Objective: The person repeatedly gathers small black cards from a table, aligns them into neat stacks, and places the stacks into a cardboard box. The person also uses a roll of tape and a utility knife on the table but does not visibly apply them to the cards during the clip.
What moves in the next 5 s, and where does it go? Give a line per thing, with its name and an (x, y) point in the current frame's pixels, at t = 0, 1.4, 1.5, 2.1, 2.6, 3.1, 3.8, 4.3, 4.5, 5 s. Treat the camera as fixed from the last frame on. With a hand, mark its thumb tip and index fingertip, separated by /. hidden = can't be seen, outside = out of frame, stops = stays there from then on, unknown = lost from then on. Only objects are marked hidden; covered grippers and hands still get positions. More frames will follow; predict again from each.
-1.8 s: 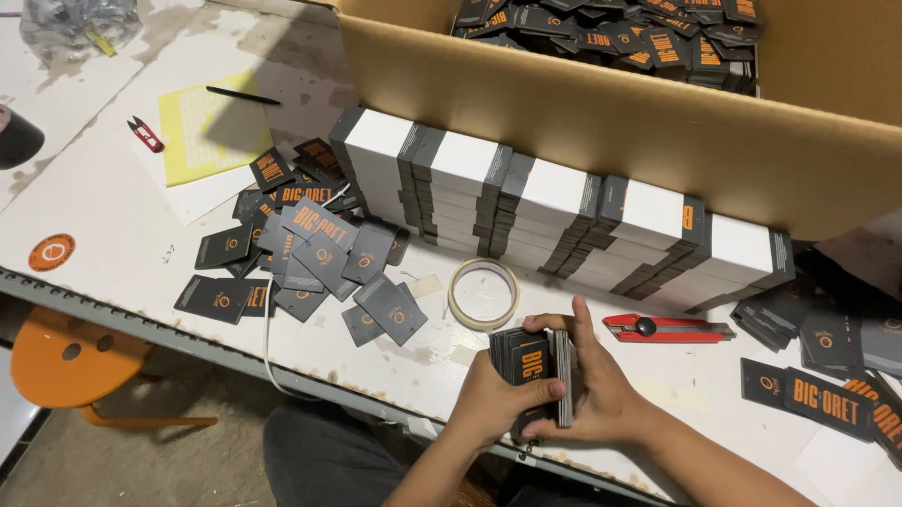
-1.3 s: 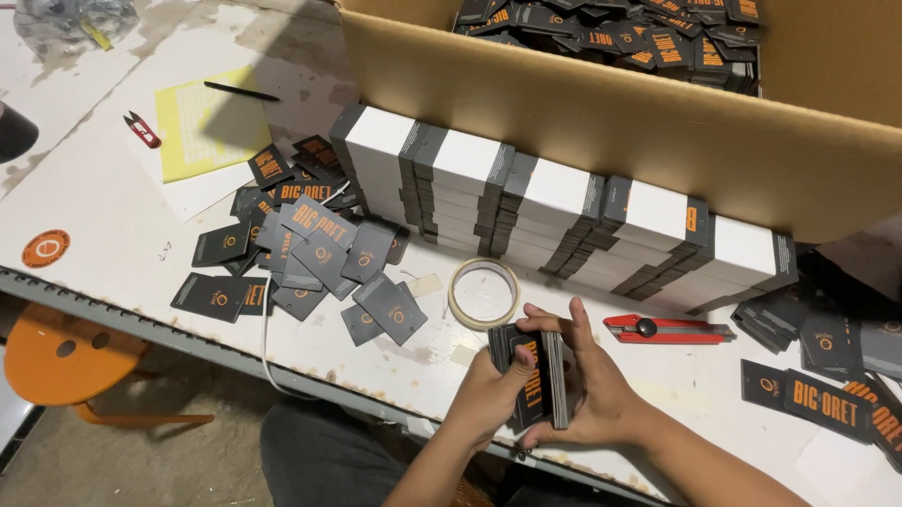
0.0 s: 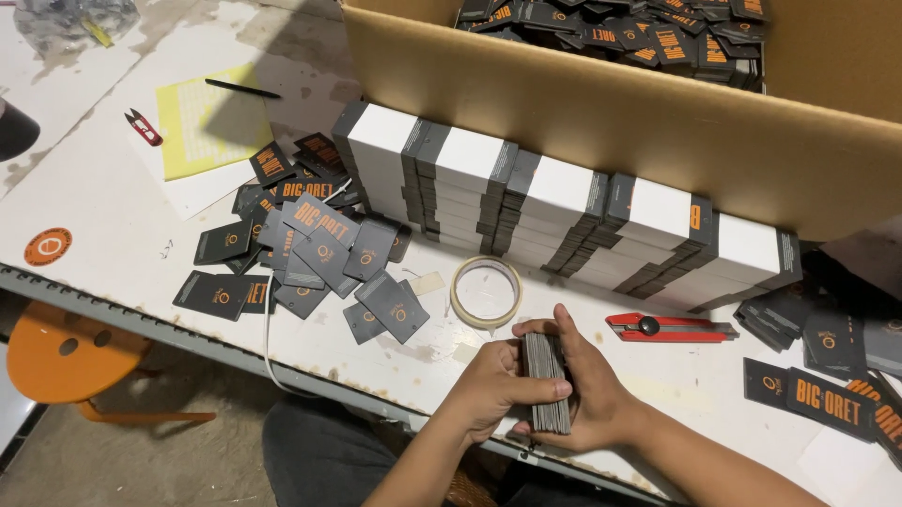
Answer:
stack of black cards: (547, 382) (544, 382) (541, 386) (531, 353) (540, 352) (536, 349) (537, 347) (539, 347) (540, 338) (538, 339)
left hand: (565, 388)/(559, 369) (558, 397)/(554, 334) (557, 393)/(558, 362) (545, 369)/(531, 341) (535, 365)/(526, 334) (526, 358)/(514, 329) (513, 354)/(505, 330) (525, 356)/(504, 332) (510, 344)/(503, 324) (533, 355)/(526, 325)
right hand: (517, 430)/(558, 306) (530, 420)/(542, 333) (528, 471)/(548, 325) (551, 367)/(557, 326) (573, 345)/(573, 316) (575, 334)/(571, 321) (568, 340)/(565, 323) (581, 331)/(574, 321) (593, 320)/(586, 306) (580, 323)/(577, 315)

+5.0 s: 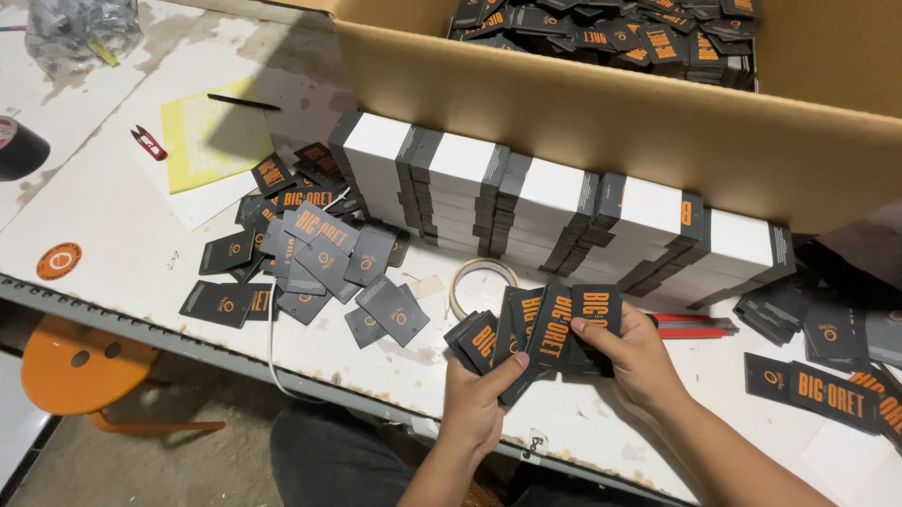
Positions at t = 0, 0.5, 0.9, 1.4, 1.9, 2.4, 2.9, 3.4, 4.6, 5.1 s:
stack of black cards: (533, 338) (531, 335) (530, 346) (535, 345) (524, 343) (502, 358) (499, 354) (513, 360) (526, 361) (528, 360)
left hand: (527, 354)/(520, 324) (521, 360)/(503, 326) (528, 364)/(511, 326) (529, 363)/(509, 340) (514, 351)/(500, 339) (478, 335)/(509, 321) (488, 344)/(482, 322) (487, 346)/(522, 350) (534, 356)/(515, 345) (532, 353)/(523, 343)
right hand: (574, 322)/(571, 313) (602, 306)/(602, 305) (566, 328)/(557, 312) (595, 318)/(578, 300) (595, 311)/(588, 300) (578, 376)/(578, 360) (594, 353)/(585, 340) (589, 330)/(580, 311) (557, 350)/(544, 322) (557, 354)/(561, 294)

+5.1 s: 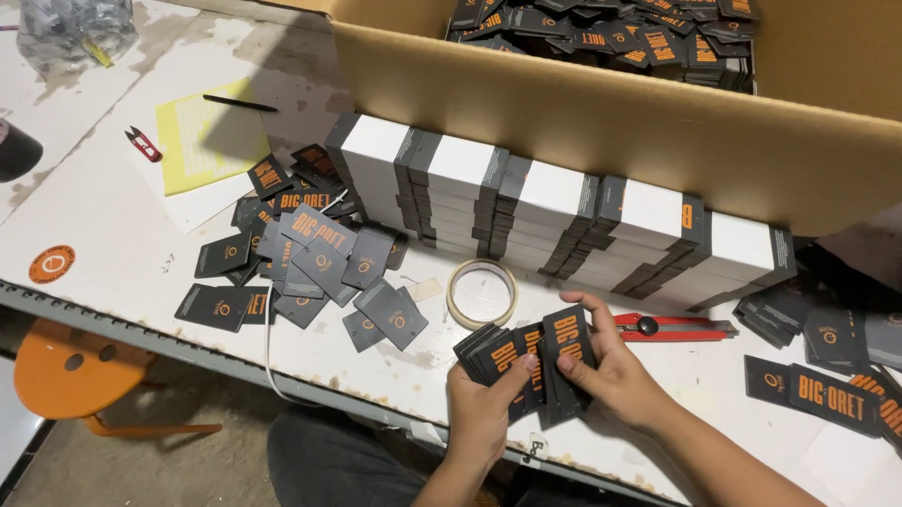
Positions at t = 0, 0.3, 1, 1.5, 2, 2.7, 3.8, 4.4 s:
stack of black cards: (528, 363) (528, 362) (530, 364) (534, 362) (532, 366) (542, 353) (550, 357) (523, 363)
left hand: (533, 356)/(523, 347) (511, 353)/(503, 342) (527, 350)/(520, 346) (526, 351)/(520, 345) (535, 351)/(525, 342) (544, 350)/(529, 338) (534, 359)/(526, 367) (481, 375)/(472, 346)
right hand: (558, 358)/(562, 298) (585, 333)/(605, 286) (557, 356)/(589, 271) (564, 352)/(604, 262) (553, 359)/(575, 274) (559, 350)/(595, 276) (558, 355)/(598, 274) (557, 366)/(533, 336)

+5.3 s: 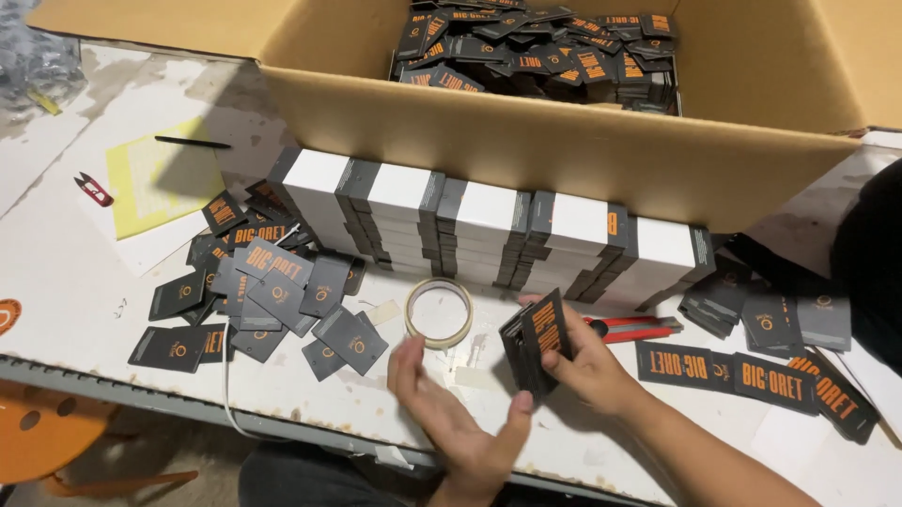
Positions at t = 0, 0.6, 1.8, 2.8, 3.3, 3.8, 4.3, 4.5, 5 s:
stack of black cards: (537, 345) (493, 392) (505, 395) (510, 392) (496, 391) (496, 392) (494, 390) (494, 390) (487, 392)
left hand: (521, 397)/(415, 345) (507, 364)/(508, 339) (538, 401)/(521, 356) (525, 411)/(526, 364) (515, 399)/(515, 364) (522, 386)/(518, 362) (514, 376)/(514, 356) (508, 375)/(508, 359) (490, 385)/(498, 360)
right hand: (548, 358)/(524, 302) outside/(484, 357) (496, 454)/(525, 327) (498, 447)/(533, 317) (505, 459)/(519, 312) (504, 462)/(515, 314) (506, 463)/(515, 311) (509, 465)/(517, 309) (509, 364)/(513, 349)

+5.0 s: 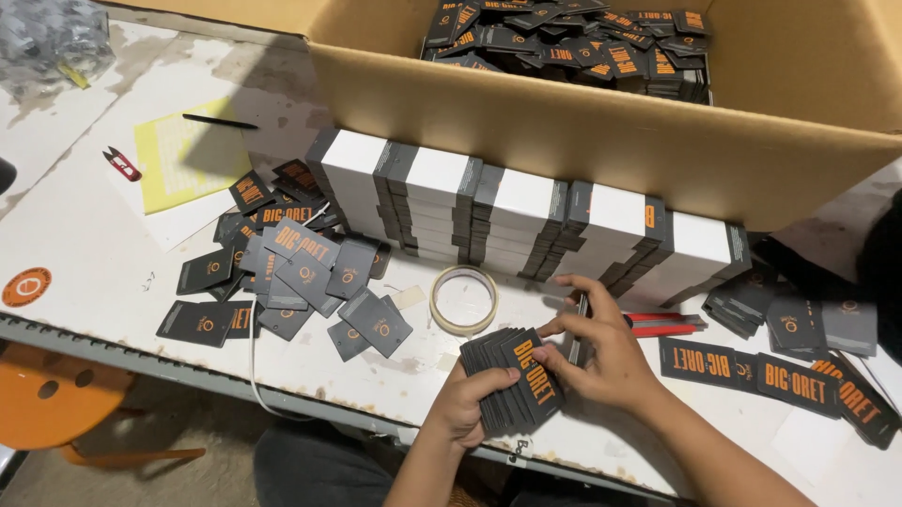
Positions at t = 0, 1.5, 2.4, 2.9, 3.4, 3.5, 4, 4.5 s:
stack of black cards: (513, 379) (486, 369) (483, 368) (484, 367) (484, 366) (485, 366) (483, 368) (502, 380)
black card with orange lettering: (533, 369) (372, 308) stops
black card with orange logo: hidden (692, 360) (711, 355) (716, 337) stops
black card with orange lettering: (798, 383) hidden hidden (781, 371) (788, 368) (792, 368) (796, 369) (800, 370)
left hand: (516, 373)/(522, 349) (502, 351)/(503, 329) (497, 348)/(506, 333) (498, 351)/(507, 333) (497, 351)/(506, 333) (497, 351)/(506, 333) (496, 350)/(507, 332) (494, 356)/(541, 352)
right hand: (538, 352)/(542, 338) (721, 368)/(684, 358) (745, 357)/(738, 361) (754, 403)/(777, 362) (799, 392)/(800, 354) (801, 390)/(805, 359) (762, 335)/(772, 322) (550, 417)/(548, 406)

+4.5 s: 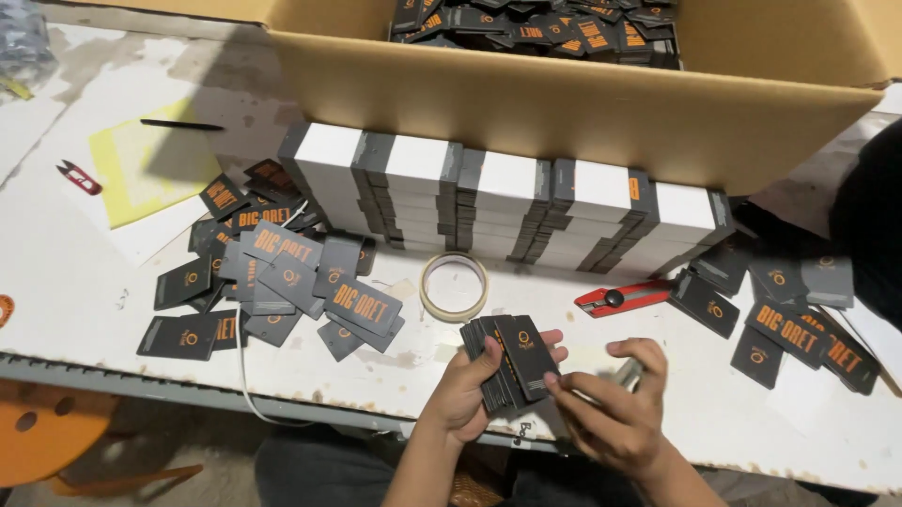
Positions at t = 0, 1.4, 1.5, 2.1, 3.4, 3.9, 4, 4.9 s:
stack of black cards: (502, 363) (492, 352) (496, 348) (497, 347) (492, 334) (485, 360) stops
left hand: (492, 341)/(538, 332) (502, 348)/(505, 328) (502, 349)/(502, 332) (471, 314)/(507, 317) (493, 312)/(498, 302) (447, 346)/(464, 333) (452, 348)/(464, 330) (498, 372)/(473, 339)
right hand: (553, 396)/(550, 384) (519, 330)/(519, 306) (529, 321)/(533, 301) (528, 404)/(512, 336) (500, 402)/(506, 304) (486, 383)/(480, 344) (484, 383)/(482, 351) (506, 366)/(493, 343)

